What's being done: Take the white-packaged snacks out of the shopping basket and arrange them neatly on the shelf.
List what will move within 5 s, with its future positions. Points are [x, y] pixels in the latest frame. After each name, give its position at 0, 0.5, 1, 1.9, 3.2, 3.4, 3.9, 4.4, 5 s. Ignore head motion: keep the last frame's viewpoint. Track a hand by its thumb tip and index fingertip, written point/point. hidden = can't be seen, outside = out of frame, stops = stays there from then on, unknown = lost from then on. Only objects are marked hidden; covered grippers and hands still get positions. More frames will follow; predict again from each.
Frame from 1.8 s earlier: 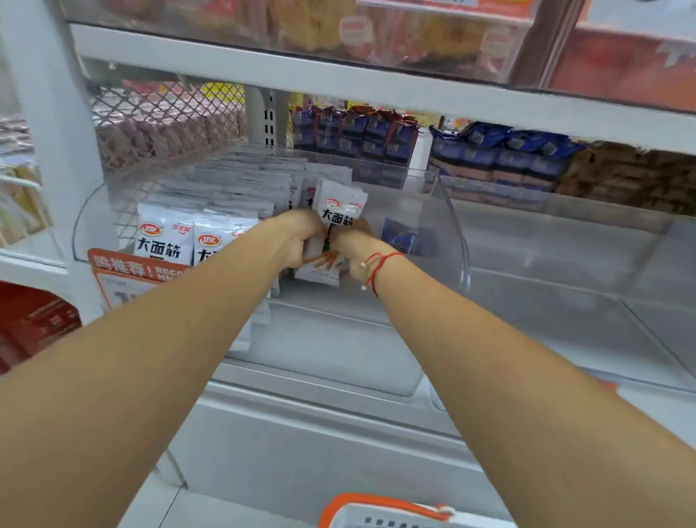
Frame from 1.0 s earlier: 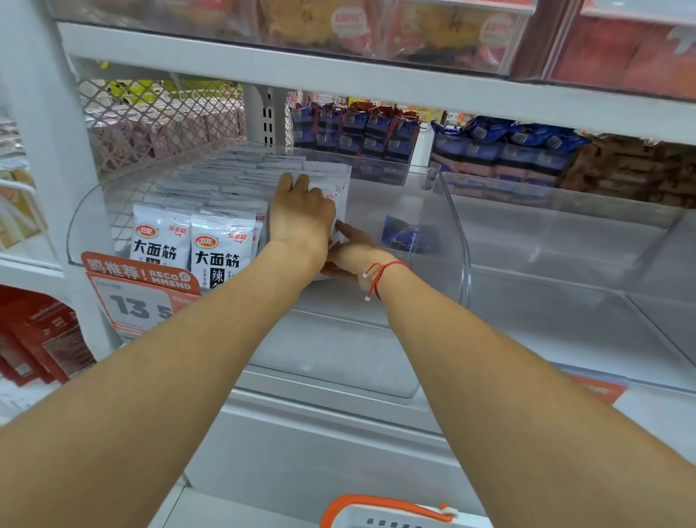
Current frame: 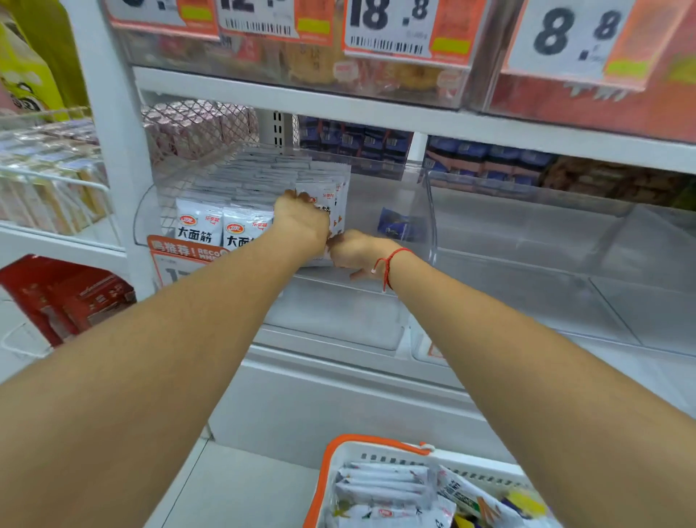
stack of white snack packets: hidden hidden outside outside outside outside outside outside [403, 323]
left hand: [319, 229]/[311, 220] [372, 335]/[380, 312] outside outside outside outside outside outside [382, 321]/[420, 327]
right hand: [333, 257]/[324, 249] [421, 373]/[410, 366] outside outside outside outside outside outside [395, 331]/[380, 292]

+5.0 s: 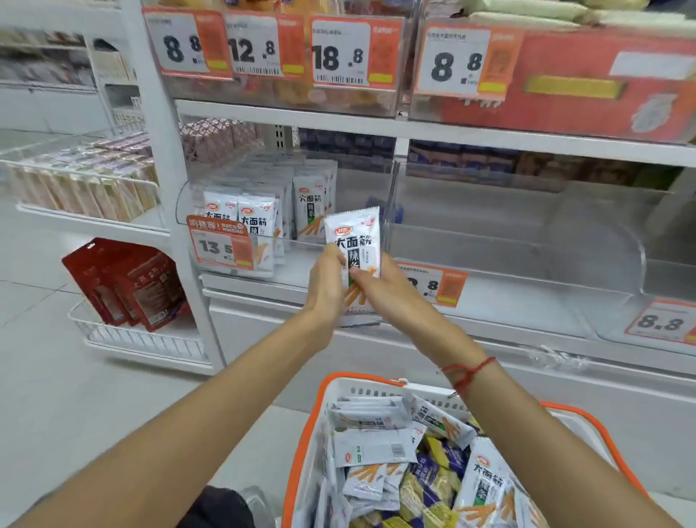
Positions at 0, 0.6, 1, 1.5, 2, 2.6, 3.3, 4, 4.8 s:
stack of white snack packets: [356, 259] [318, 199] [310, 218] stops
stack of white snack packets: hidden hidden hidden hidden hidden hidden hidden [479, 511] [457, 492]
left hand: [344, 261]/[369, 264] [316, 203]/[295, 188] [297, 211]/[308, 164] [300, 217]/[308, 169] [291, 198]/[307, 197] [291, 208]/[309, 192] [370, 407]/[377, 393] [395, 480]/[390, 453] outside/[444, 499]
right hand: [352, 266]/[344, 243] [321, 205]/[320, 203] [309, 223]/[324, 205] [310, 235]/[319, 227] [310, 244]/[306, 242] [321, 235]/[309, 234] [438, 431]/[429, 431] [457, 505]/[481, 480] [468, 506]/[480, 517]

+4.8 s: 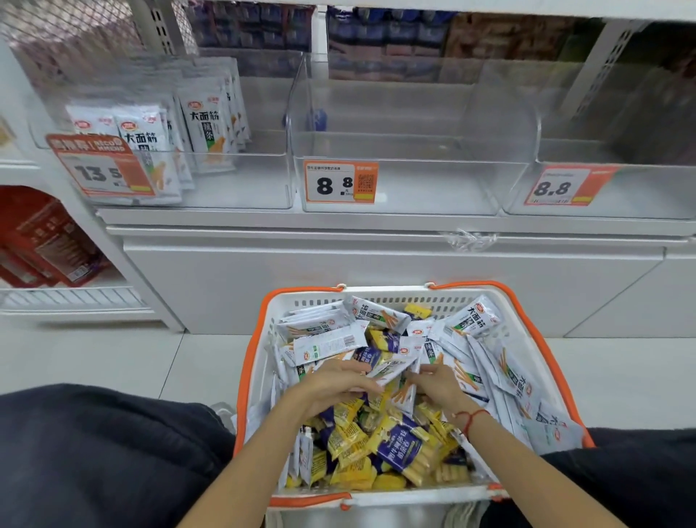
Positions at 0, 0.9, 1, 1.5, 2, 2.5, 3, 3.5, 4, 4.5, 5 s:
stack of white snack packets: [391, 365] [366, 349] [362, 346] [359, 345] [348, 341] [341, 340] [343, 335] [344, 341] [326, 328] [284, 219] [221, 102]
white snack packet: hidden hidden hidden [457, 357] [388, 337] [342, 340] hidden hidden hidden hidden hidden
white snack packet: hidden [428, 351] [428, 351] [428, 351] [428, 351] [428, 351] [428, 351] [412, 346] [361, 314] [249, 204] hidden
left hand: [385, 394]/[380, 372] [365, 330]/[358, 338] [358, 332]/[360, 338] [361, 341]/[369, 339] [344, 338]/[351, 336] [321, 316]/[352, 324] [339, 328]/[350, 324] [340, 331]/[348, 330] [324, 312]/[337, 312] [291, 194]/[290, 208] [215, 73]/[234, 118]
right hand: [403, 375]/[412, 380] [370, 338]/[374, 335] [383, 324]/[380, 327] [444, 377]/[447, 373] [399, 312]/[391, 329] [362, 354]/[336, 349] [384, 325]/[371, 313] [414, 370]/[425, 367] [372, 323]/[364, 317] [294, 220]/[302, 229] [232, 112]/[220, 120]

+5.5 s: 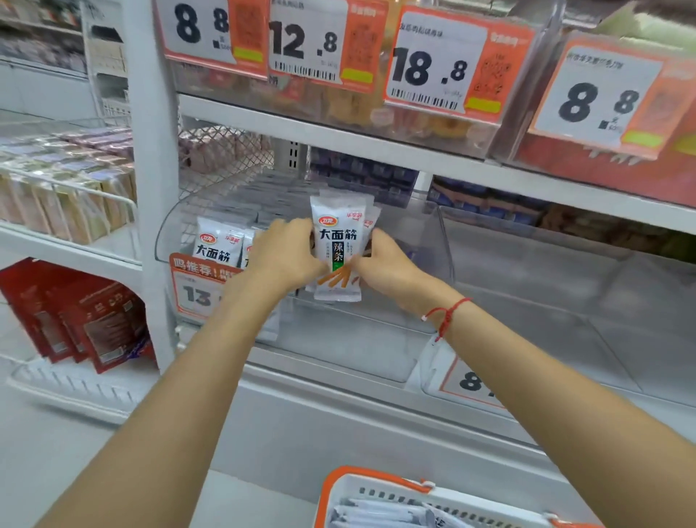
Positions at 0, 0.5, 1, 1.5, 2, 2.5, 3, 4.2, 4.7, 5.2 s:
stack of white snack packets: [339, 247] [323, 273] [327, 264] [325, 272] [322, 280] stops
left hand: [326, 267]/[317, 245] [303, 267]/[312, 213] [297, 247]/[317, 211] [307, 261]/[323, 256] [360, 299]/[363, 281] outside outside outside outside outside
right hand: [347, 262]/[342, 238] [319, 297]/[332, 273] [319, 299]/[320, 287] [324, 279]/[343, 256] [403, 330]/[392, 313] outside outside outside outside outside

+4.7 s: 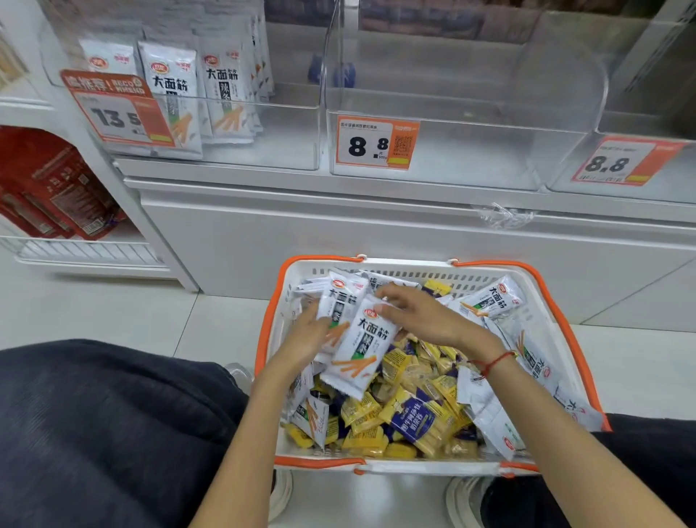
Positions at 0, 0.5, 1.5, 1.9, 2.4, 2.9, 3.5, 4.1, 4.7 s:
stack of white snack packets: [338, 310] [338, 307] [349, 316] [367, 309] [264, 107] [206, 2] [221, 96] [212, 97] [212, 102]
white snack packet: [362, 346] [338, 307] hidden hidden hidden hidden hidden hidden hidden
white snack packet: hidden hidden [383, 349] [369, 309] hidden hidden hidden hidden hidden
left hand: [333, 313]/[343, 298] [336, 296]/[335, 294] [344, 305]/[332, 293] [371, 290]/[347, 283] [248, 102]/[277, 113] [215, 27]/outside [154, 81]/[170, 43] [207, 101]/[187, 33] [207, 97]/[181, 42]
right hand: [376, 305]/[367, 308] [362, 279]/[366, 258] [388, 318]/[380, 310] [379, 270]/[388, 251] [281, 112]/[269, 109] [230, 31]/outside [226, 107]/[237, 90] [228, 97]/[251, 63] [222, 104]/[240, 91]

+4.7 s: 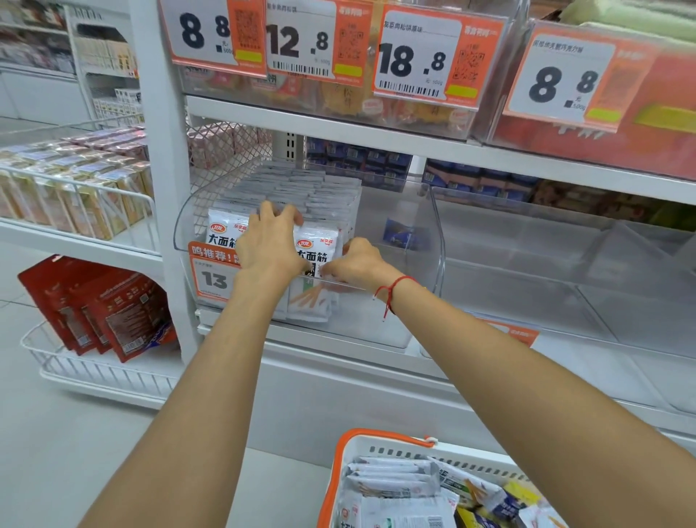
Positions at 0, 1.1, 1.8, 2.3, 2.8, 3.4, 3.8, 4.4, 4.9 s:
stack of white snack packets: hidden hidden [354, 525] outside outside outside [379, 476] [409, 512] outside
white snack packet: [405, 514] [405, 514] [405, 514] outside [494, 523] outside hidden hidden hidden
left hand: [307, 266]/[297, 219] outside/[380, 512] outside outside [427, 513]/[429, 509] outside/[448, 524] [385, 482]/[377, 462] [412, 519]/[416, 506] [394, 515]/[422, 516]
right hand: [320, 272]/[335, 258] outside outside/[414, 496] outside outside/[488, 524] outside outside/[431, 502] outside/[477, 514] outside

